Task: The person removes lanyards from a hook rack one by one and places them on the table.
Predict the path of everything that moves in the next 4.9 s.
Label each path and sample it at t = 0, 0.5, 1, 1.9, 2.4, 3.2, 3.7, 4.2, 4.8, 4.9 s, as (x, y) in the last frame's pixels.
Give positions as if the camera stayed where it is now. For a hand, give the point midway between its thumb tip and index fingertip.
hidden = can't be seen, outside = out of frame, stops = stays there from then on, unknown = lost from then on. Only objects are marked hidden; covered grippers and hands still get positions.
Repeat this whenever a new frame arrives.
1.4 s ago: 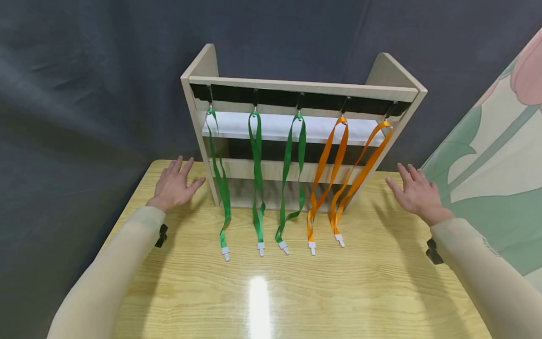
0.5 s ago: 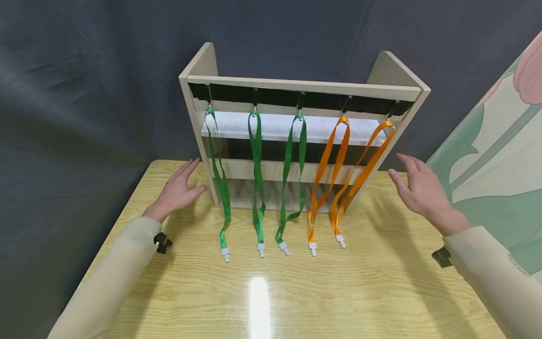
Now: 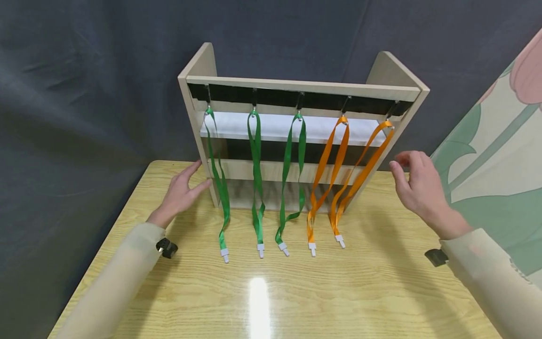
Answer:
orange lanyard with white clip: (359, 179) (359, 179) (359, 179) (359, 179) (359, 179) (360, 179) (362, 179) (364, 180) (369, 181) (370, 180)
right hand: (401, 162) (398, 155) (397, 147) (391, 139) (388, 138) (391, 136) (391, 137) (395, 134) (399, 133) (401, 132)

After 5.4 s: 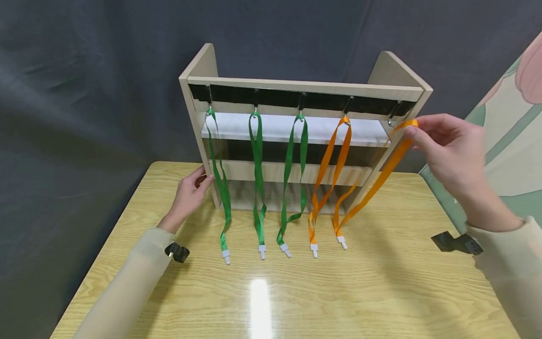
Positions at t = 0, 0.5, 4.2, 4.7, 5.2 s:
orange lanyard with white clip: (379, 180) (390, 179) hidden hidden (458, 245)
right hand: (414, 129) (435, 123) unknown

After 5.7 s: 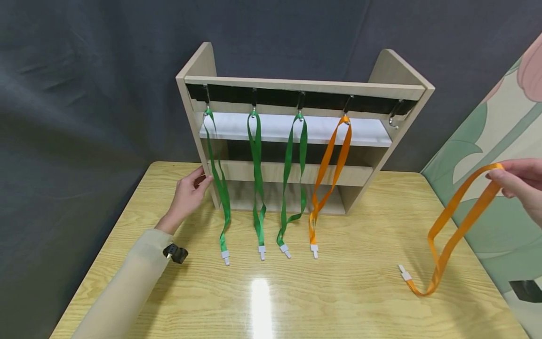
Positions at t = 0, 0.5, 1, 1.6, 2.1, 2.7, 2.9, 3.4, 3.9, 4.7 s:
orange lanyard with white clip: (454, 240) (455, 241) (449, 242) (437, 237) (431, 240) (425, 240) (422, 243) (420, 251) (416, 254) (410, 255)
right hand: (499, 168) (501, 169) (490, 177) (475, 187) (467, 197) (456, 210) (453, 214) (438, 233) (429, 245) (415, 261)

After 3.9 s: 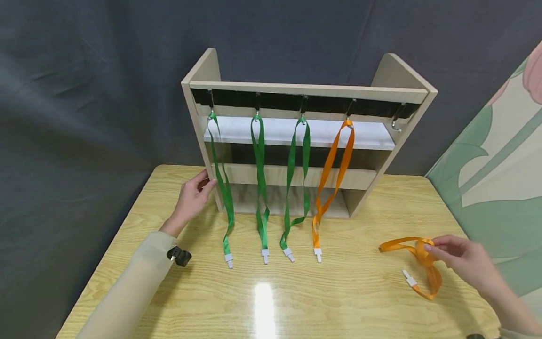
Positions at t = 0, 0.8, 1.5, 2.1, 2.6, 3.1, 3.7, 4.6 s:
orange lanyard with white clip: (421, 258) (414, 259) (411, 265) stops
right hand: (434, 248) (420, 265) (429, 282) (420, 270) (406, 250) (391, 215) (375, 172) (358, 139)

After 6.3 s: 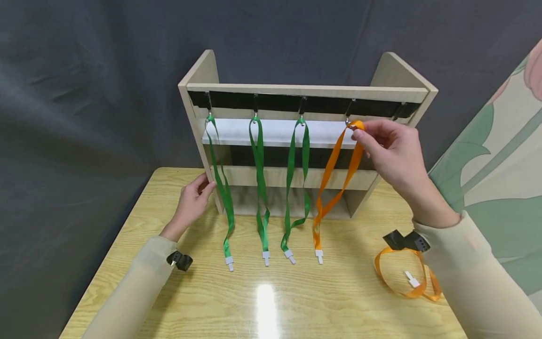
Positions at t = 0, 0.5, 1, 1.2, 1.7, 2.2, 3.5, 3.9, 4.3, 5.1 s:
orange lanyard with white clip: (334, 187) (342, 186) (364, 180) (367, 178) (385, 163) (399, 166) (394, 221) (391, 230) (383, 240) (366, 241)
right hand: (361, 134) (372, 129) (402, 114) (408, 110) (429, 94) (449, 105) (431, 163) (422, 173) (406, 184) (390, 191)

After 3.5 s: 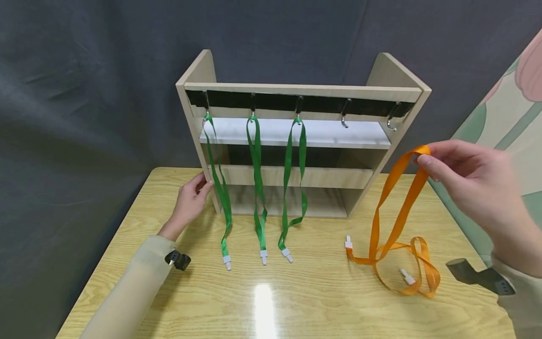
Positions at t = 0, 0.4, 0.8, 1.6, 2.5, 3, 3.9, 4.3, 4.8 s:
orange lanyard with white clip: (390, 218) (387, 228) (379, 237) (362, 239) (357, 239) (356, 244) (352, 256) (350, 259) (350, 261)
right hand: (425, 162) (416, 171) (401, 182) (385, 190) (382, 191) (380, 204) (371, 237) (372, 248) (370, 264)

